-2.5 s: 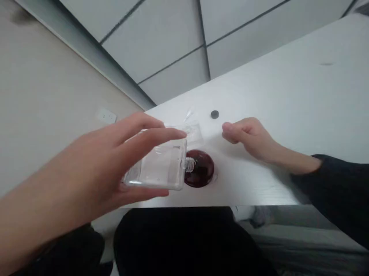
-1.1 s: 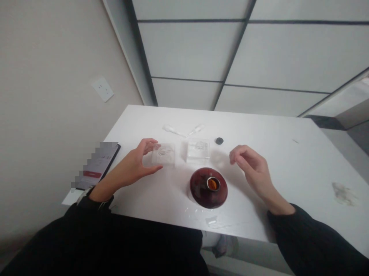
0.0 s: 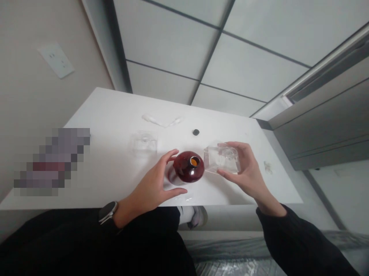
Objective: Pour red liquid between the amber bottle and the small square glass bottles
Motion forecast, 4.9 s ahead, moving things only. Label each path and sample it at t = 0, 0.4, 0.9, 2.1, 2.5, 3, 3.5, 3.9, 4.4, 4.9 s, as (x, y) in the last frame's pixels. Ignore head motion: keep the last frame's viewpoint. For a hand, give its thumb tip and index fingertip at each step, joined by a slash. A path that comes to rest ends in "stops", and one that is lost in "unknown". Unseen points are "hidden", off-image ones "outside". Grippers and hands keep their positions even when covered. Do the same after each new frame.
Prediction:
square clear glass bottle: (221, 159) (228, 173) (223, 170) (226, 162) (226, 161) (226, 161) (226, 161) (225, 160) (225, 160) (228, 160)
left hand: (185, 190)/(177, 150) (189, 190)/(187, 155) (188, 188)/(183, 154) (188, 188)/(186, 156) stops
right hand: (214, 171)/(227, 147) (219, 187)/(231, 154) (217, 186)/(225, 149) (218, 180)/(220, 142) (216, 178)/(218, 143) (218, 177)/(215, 142) (217, 178)/(215, 143) (217, 179)/(215, 144) (216, 179)/(214, 144) (219, 178)/(217, 142)

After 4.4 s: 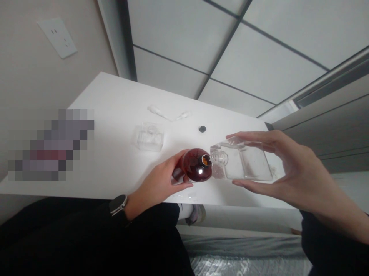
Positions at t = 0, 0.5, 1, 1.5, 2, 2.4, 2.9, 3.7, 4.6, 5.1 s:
square clear glass bottle: (240, 161) (244, 161) (246, 162) (245, 162) (247, 162) (246, 162) (244, 161) (246, 161) stops
right hand: (228, 180)/(231, 143) (231, 180)/(234, 141) (234, 181)/(236, 141) (234, 179)/(234, 141) (235, 180)/(235, 141) (233, 179)/(232, 141) (233, 179)/(232, 141) (231, 178)/(229, 140) (234, 182)/(231, 141) (236, 179)/(230, 141)

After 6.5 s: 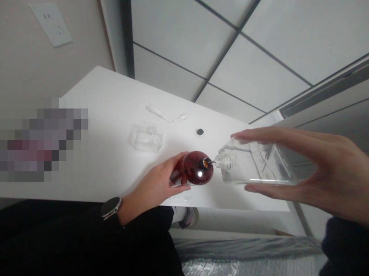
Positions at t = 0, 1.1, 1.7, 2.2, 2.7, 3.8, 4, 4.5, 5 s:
square clear glass bottle: (255, 162) (251, 161) (249, 160) (245, 160) (243, 160) (238, 164) (236, 164) (230, 163) (229, 166)
right hand: (243, 182)/(235, 142) (240, 177)/(224, 141) (239, 175)/(224, 138) (234, 177)/(218, 144) (232, 181)/(214, 146) (215, 180)/(203, 153) (209, 181)/(204, 154) (208, 186)/(207, 157) (207, 187)/(204, 155)

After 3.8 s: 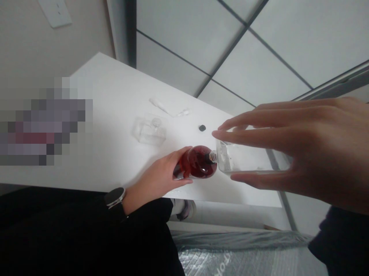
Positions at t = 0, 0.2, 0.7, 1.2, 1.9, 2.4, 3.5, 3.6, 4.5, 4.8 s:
square clear glass bottle: (250, 156) (247, 156) (241, 155) (241, 157) (252, 158) (256, 135) (194, 130) stops
round amber bottle: (198, 163) (198, 162) (198, 162) (198, 162) (197, 163) (193, 164) (183, 147) (182, 148) (183, 152) (174, 139)
crumpled white tissue: hidden hidden hidden hidden hidden hidden (261, 177) (263, 180) (198, 158) (156, 171)
right hand: (224, 171)/(212, 146) (219, 172)/(212, 147) (217, 177)/(214, 150) (217, 178)/(212, 147) (234, 174)/(231, 138) (238, 156)/(262, 110) (261, 181)/(257, 174) (263, 183)/(260, 174) (191, 181)/(193, 159) (144, 209)/(147, 176)

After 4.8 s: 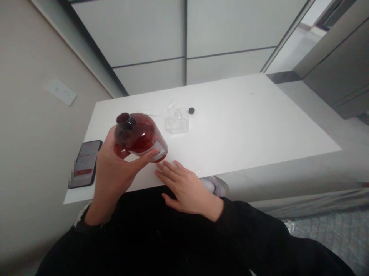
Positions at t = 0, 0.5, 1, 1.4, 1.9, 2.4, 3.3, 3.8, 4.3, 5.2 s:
round amber bottle: (141, 137) (136, 140) (132, 139) (131, 141) (132, 142) (142, 145) (174, 142) stops
crumpled white tissue: (160, 166) (229, 155) (156, 170) (184, 139) (185, 142) (190, 134) (157, 176) (185, 168) (222, 153) (300, 136)
left hand: (159, 149)/(138, 127) (154, 151)/(134, 128) (149, 149)/(130, 131) (148, 151)/(128, 129) (147, 153)/(129, 130) (157, 156)/(141, 130) (147, 150)/(123, 124) (67, 156)/(54, 141) (78, 154)/(65, 142) (67, 154)/(50, 135)
right hand: (160, 195)/(155, 172) (228, 181)/(228, 157) (153, 206)/(155, 175) (178, 163)/(181, 141) (188, 166)/(185, 148) (199, 153)/(190, 140) (154, 215)/(152, 181) (197, 194)/(186, 174) (218, 179)/(222, 155) (282, 149)/(289, 133)

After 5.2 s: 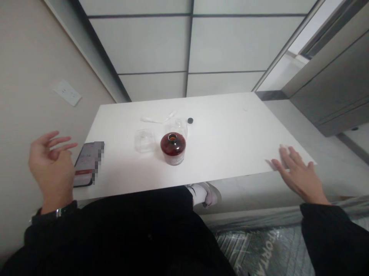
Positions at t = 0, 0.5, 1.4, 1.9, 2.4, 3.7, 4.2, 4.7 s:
small square clear glass bottle: (145, 141) (145, 141) (148, 139) (149, 143) (139, 151) (148, 157) stops
crumpled white tissue: (284, 151) (276, 143) (262, 129) stops
left hand: (75, 152)/(62, 134) (142, 145)/(131, 128) (150, 139)/(144, 127) (159, 146)/(149, 135) (151, 154)/(140, 143) (159, 163)/(151, 146) (162, 162)/(151, 144) (162, 161)/(151, 144)

